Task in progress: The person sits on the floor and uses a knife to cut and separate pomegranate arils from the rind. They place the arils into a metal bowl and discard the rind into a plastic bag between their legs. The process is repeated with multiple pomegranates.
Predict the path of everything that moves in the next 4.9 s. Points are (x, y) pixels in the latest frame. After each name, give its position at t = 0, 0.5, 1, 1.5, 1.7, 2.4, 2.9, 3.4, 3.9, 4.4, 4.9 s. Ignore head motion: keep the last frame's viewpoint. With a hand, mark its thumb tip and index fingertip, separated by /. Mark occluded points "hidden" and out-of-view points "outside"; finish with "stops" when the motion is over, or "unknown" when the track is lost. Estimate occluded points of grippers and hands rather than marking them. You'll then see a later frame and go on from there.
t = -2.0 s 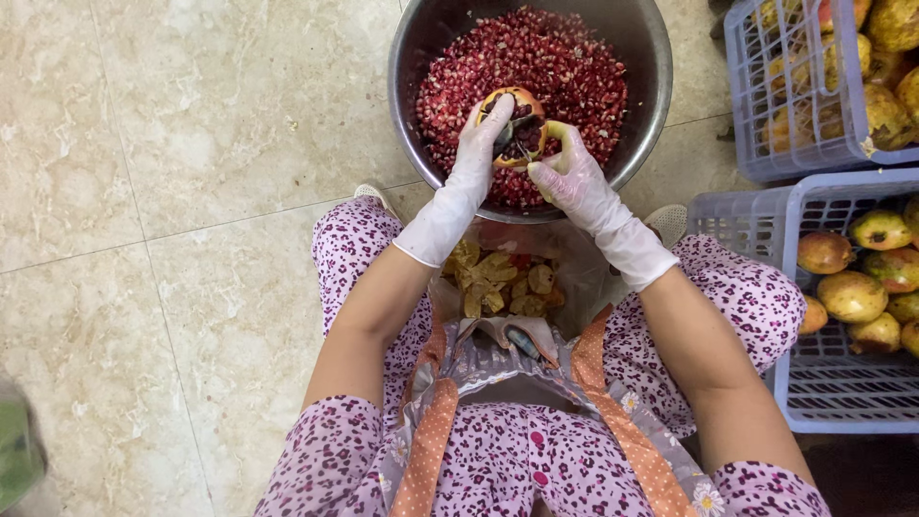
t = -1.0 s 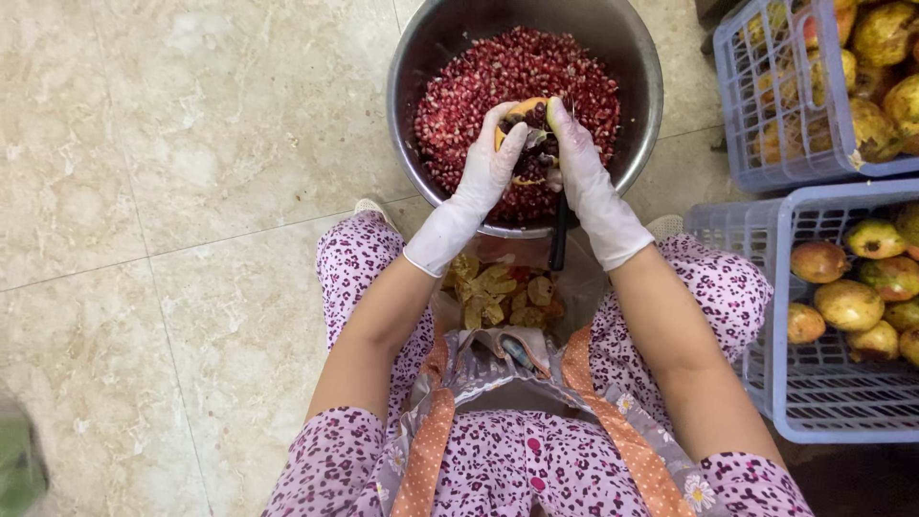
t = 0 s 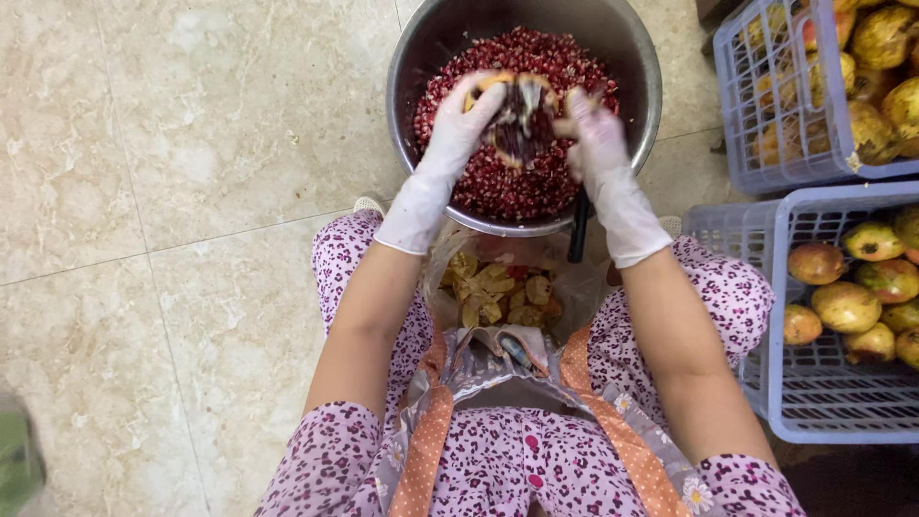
split yellow-red pomegranate: (514, 115) (512, 86) (519, 99) (522, 88) (518, 92) (517, 88) (532, 104) (524, 91) (522, 100) (519, 92) (529, 88)
black-handled knife: (582, 208) (567, 124) (553, 140) (573, 144) (559, 137) (551, 140) (585, 128) (557, 126) (582, 122) (556, 142) (555, 142)
left hand: (501, 96)/(503, 74) (508, 119)/(500, 99) (512, 96)/(527, 95) (510, 92)/(525, 90) (514, 92)/(529, 90) (529, 94)/(533, 98) (507, 96)/(525, 91) (527, 116)/(526, 98) (524, 97)/(537, 94) stops
right hand: (598, 93)/(570, 104) (551, 175)/(542, 141) (558, 169)/(559, 165) (553, 179)/(543, 188) (552, 179)/(541, 192) (557, 167)/(543, 184) (572, 164)/(558, 179) (561, 163)/(550, 181) (568, 174)/(552, 188) (561, 183)/(551, 201) (560, 189)/(551, 200)

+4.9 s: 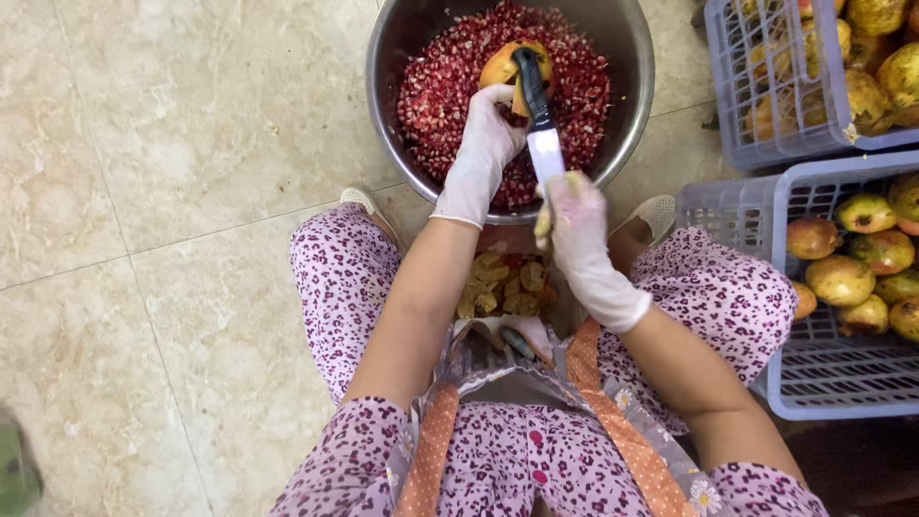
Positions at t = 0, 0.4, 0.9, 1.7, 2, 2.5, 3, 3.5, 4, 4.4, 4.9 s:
split yellow-red pomegranate: (515, 75) (517, 75) (517, 87) (520, 93) (514, 82) (521, 80) (528, 74) (518, 77) (500, 79) (502, 89) (509, 86)
black-handled knife: (543, 132) (580, 102) (543, 121) (540, 129) (561, 117) (552, 119) (551, 123) (562, 118) (540, 120) (524, 141) (521, 143)
left hand: (513, 88)/(521, 76) (519, 76)/(520, 70) (497, 108)/(508, 80) (503, 84)/(525, 83) (506, 80)/(525, 73) (507, 81)/(525, 66) (505, 72)/(519, 66) (515, 67)/(517, 66) (502, 82)/(505, 75) stops
right hand: (550, 181)/(542, 192) (571, 159)/(556, 172) (552, 161)/(538, 181) (555, 177)/(541, 192) (554, 174)/(541, 185) (561, 170)/(546, 184) (563, 173)/(550, 184) (577, 160)/(557, 167) (560, 160)/(541, 177) (535, 184)/(521, 201) (543, 188)/(529, 204)

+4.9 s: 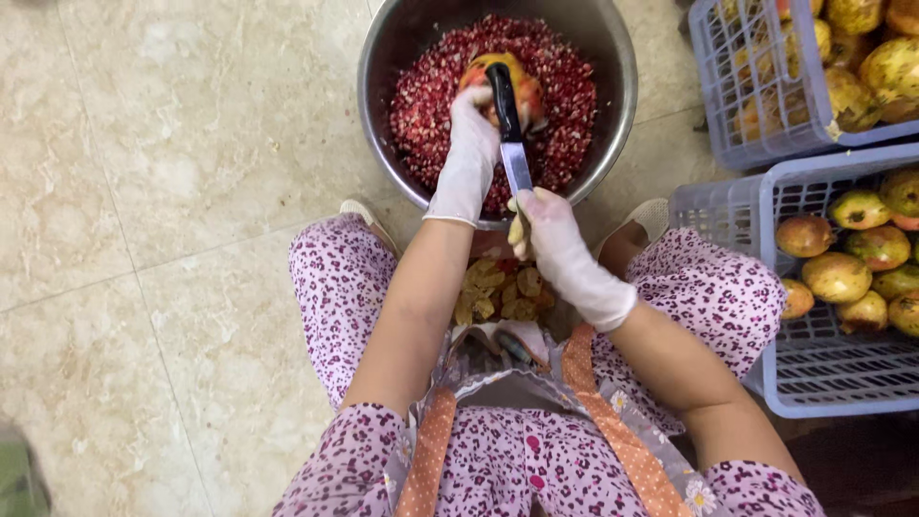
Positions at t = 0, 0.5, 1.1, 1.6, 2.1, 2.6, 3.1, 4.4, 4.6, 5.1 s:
split yellow-red pomegranate: (501, 89) (506, 77) (495, 89) (482, 90) (481, 88) (498, 90) (512, 73) (505, 96) (504, 98) (498, 103)
black-handled knife: (513, 145) (529, 120) (542, 122) (571, 107) (530, 118) (520, 132) (530, 129) (569, 92) (515, 138) (566, 105)
left hand: (487, 87)/(504, 79) (498, 94)/(508, 82) (491, 92)/(505, 72) (471, 84)/(487, 80) (470, 82)/(487, 73) (478, 93)/(494, 83) (487, 93)/(495, 87) (477, 102)/(483, 97) (469, 99)/(485, 99) (489, 123)/(461, 90)
right hand: (535, 189)/(522, 205) (546, 176)/(532, 191) (555, 163)/(540, 179) (546, 176)/(533, 189) (532, 182)/(519, 198) (531, 187)/(520, 203) (543, 176)/(527, 195) (558, 166)/(545, 183) (528, 191)/(519, 207) (574, 156)/(558, 175)

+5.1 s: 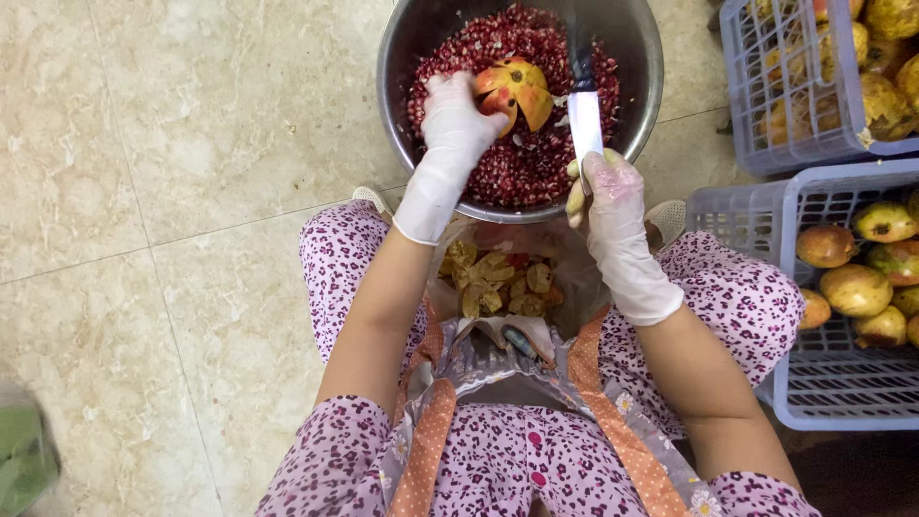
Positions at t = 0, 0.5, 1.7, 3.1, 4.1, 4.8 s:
split yellow-red pomegranate: (513, 93) (514, 82) (503, 115) (508, 117) (487, 87) (485, 89)
black-handled knife: (583, 96) (546, 116) (682, 188) (641, 192) (620, 201) (624, 182)
left hand: (503, 113)/(476, 79) (486, 70)/(487, 0) (481, 89)/(515, 97) (510, 116)/(506, 97) (482, 100)/(526, 94) (481, 107)/(513, 92)
right hand: (590, 150)/(572, 169) (558, 169)/(539, 186) (576, 149)/(580, 138) (566, 139)/(566, 135) (519, 190)/(516, 176) (530, 167)/(528, 157)

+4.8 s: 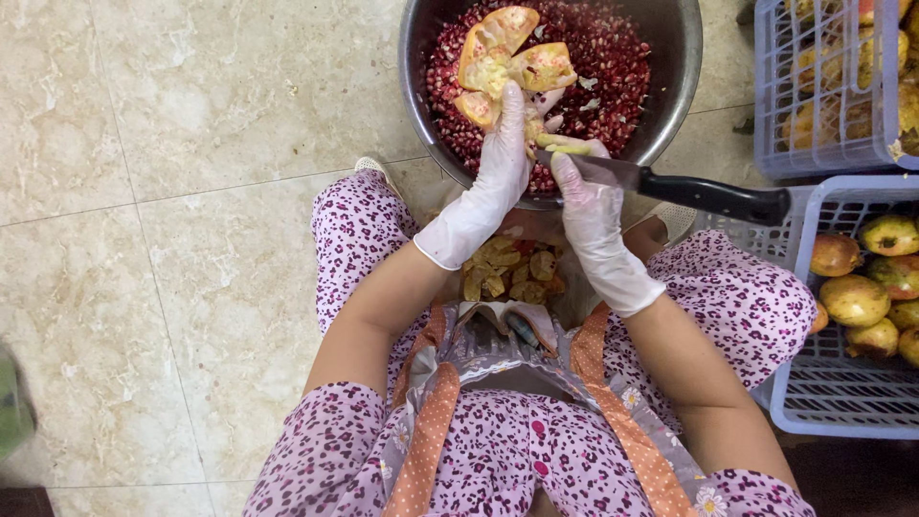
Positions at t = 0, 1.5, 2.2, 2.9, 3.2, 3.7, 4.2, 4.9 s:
split yellow-red pomegranate: (511, 72) (552, 106) (537, 242) hidden hidden hidden hidden hidden
black-handled knife: (649, 181) (663, 170) (744, 125) (552, 261) (558, 268) (594, 268) (576, 254) (709, 150)
clear plastic bag of rinds: (521, 263) (521, 263) (521, 263) (517, 253) (517, 258) (523, 255) (517, 240) (511, 278)
left hand: (507, 89)/(538, 77) (532, 122)/(522, 75) (532, 254)/(524, 263) (458, 285)/(460, 271) (442, 276)/(451, 275) (416, 266)/(425, 266) (423, 272)/(421, 268) (508, 215)/(516, 204)
right hand: (554, 157)/(551, 146) (587, 132)/(589, 129) (641, 114)/(646, 102) (575, 269)/(574, 265) (599, 273)/(594, 269) (641, 265)/(638, 268) (627, 255)/(604, 253) (600, 187)/(589, 178)

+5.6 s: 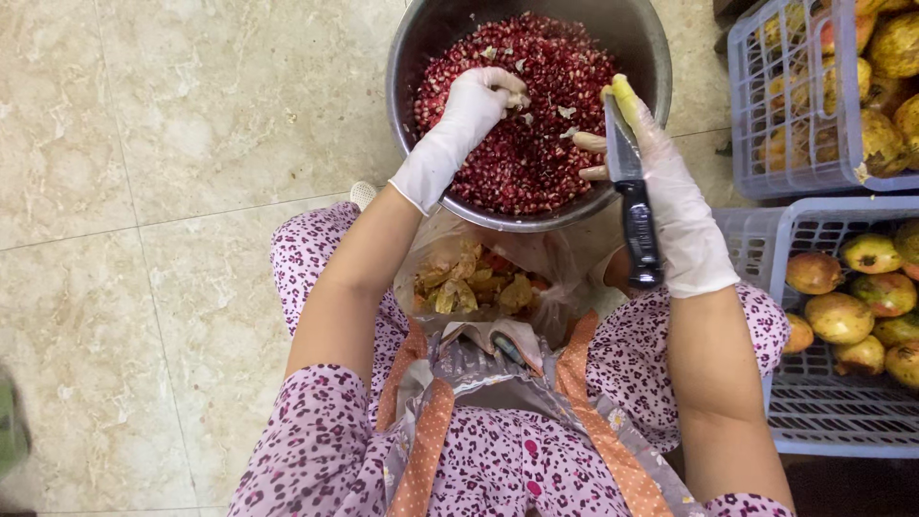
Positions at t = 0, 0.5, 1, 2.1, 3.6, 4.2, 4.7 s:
black-handled knife: (630, 184) (629, 171) (613, 173) (575, 110) (569, 121) (593, 161) (583, 164)
left hand: (508, 96)/(521, 89) (529, 111)/(536, 113) (516, 133)/(525, 125) (519, 135)/(524, 129) (540, 218)/(542, 221) (533, 226)/(533, 224) (546, 162)/(543, 140)
right hand: (619, 109)/(612, 87) (620, 126)/(638, 83) (577, 143)/(576, 124) (569, 118)/(574, 108) (561, 153)/(567, 141) (566, 150)/(566, 141) (545, 144)/(542, 150)

